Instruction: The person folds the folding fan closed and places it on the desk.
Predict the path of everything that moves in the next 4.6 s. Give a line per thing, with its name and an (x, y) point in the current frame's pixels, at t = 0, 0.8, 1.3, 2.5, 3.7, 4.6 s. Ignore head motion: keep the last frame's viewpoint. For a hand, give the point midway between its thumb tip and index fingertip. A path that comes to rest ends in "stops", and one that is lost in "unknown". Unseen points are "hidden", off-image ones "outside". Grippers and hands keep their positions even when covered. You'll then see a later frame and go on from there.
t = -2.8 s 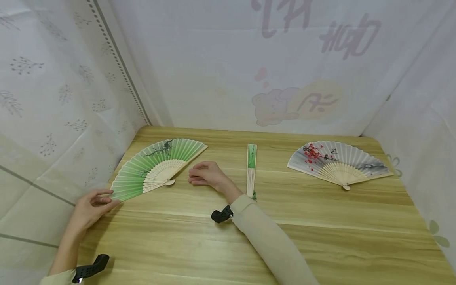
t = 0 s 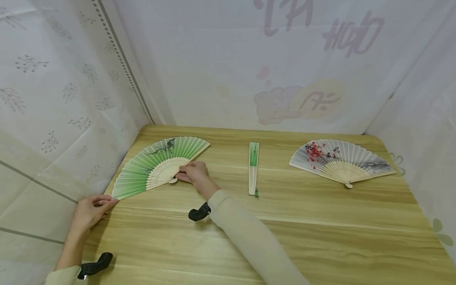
green folding fan with tree painting: (163, 159) (169, 149) (190, 140) (258, 127) (260, 130) (259, 135)
left hand: (106, 202) (112, 192) (129, 174) (195, 143) (198, 142) (202, 135)
right hand: (174, 168) (184, 162) (202, 156) (270, 147) (281, 148) (277, 148)

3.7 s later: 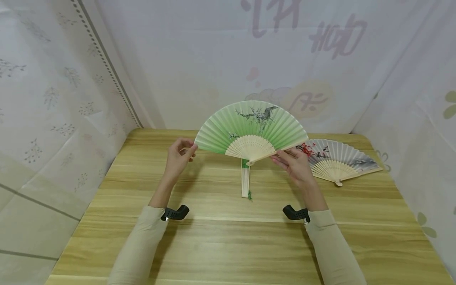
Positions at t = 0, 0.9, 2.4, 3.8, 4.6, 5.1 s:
green folding fan with tree painting: (251, 132) (250, 136) (246, 147) (241, 154) stops
left hand: (189, 145) (193, 138) (203, 135) (215, 132) (218, 132) (219, 132)
right hand: (272, 149) (269, 150) (257, 154) (244, 159) stops

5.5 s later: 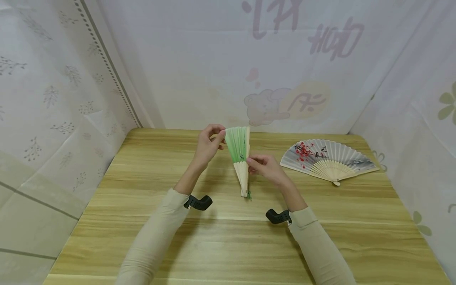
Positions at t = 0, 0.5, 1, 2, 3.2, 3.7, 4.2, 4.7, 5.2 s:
green folding fan with tree painting: (240, 156) (239, 157) (240, 158) (236, 161) (236, 161) (236, 161) (235, 161) (231, 161) (227, 162)
left hand: (219, 131) (219, 131) (221, 132) (220, 134) (222, 134) (225, 143) (227, 163) (222, 163) (217, 165)
right hand: (241, 161) (240, 161) (238, 163) (234, 165) (233, 164) (232, 162) (232, 160) (229, 163) (224, 166)

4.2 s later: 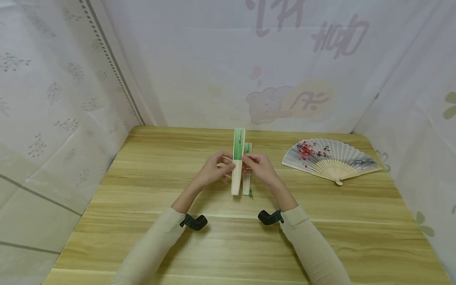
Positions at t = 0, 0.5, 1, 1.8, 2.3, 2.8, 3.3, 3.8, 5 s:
green folding fan with tree painting: (237, 160) (233, 160) (229, 160) (219, 162) (216, 163) (216, 165) stops
left hand: (229, 162) (224, 162) (219, 163) (209, 167) (206, 169) (206, 170) (206, 170) (205, 171) (213, 168)
right hand: (235, 159) (231, 162) (226, 165) (216, 166) (214, 167) (213, 169) (213, 169) (212, 171) (227, 167)

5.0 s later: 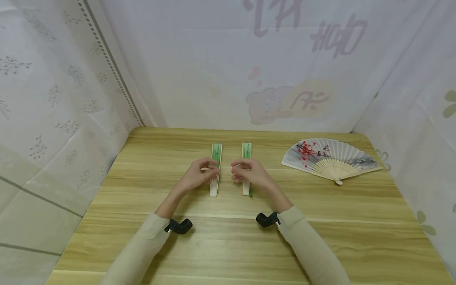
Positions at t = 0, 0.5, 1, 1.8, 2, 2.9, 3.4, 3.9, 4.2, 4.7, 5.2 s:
left hand: (213, 168) (218, 166) (226, 164) (240, 164) (243, 164) (248, 164) (250, 165) (261, 166) (270, 166) (280, 168) (284, 170)
right hand: (226, 168) (236, 163) (244, 161) (260, 163) (266, 163) (277, 165) (280, 165) (294, 165) (298, 167) (307, 170) (314, 173)

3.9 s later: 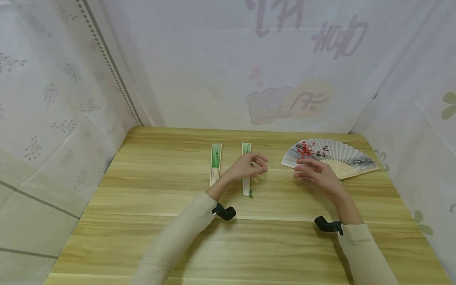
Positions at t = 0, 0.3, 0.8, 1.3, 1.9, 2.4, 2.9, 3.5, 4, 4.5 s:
left hand: (262, 166) (270, 166) (281, 169) (284, 170) (287, 168) (281, 163) stops
right hand: (294, 166) (299, 167) (308, 170) (315, 173) (332, 177) (347, 178) stops

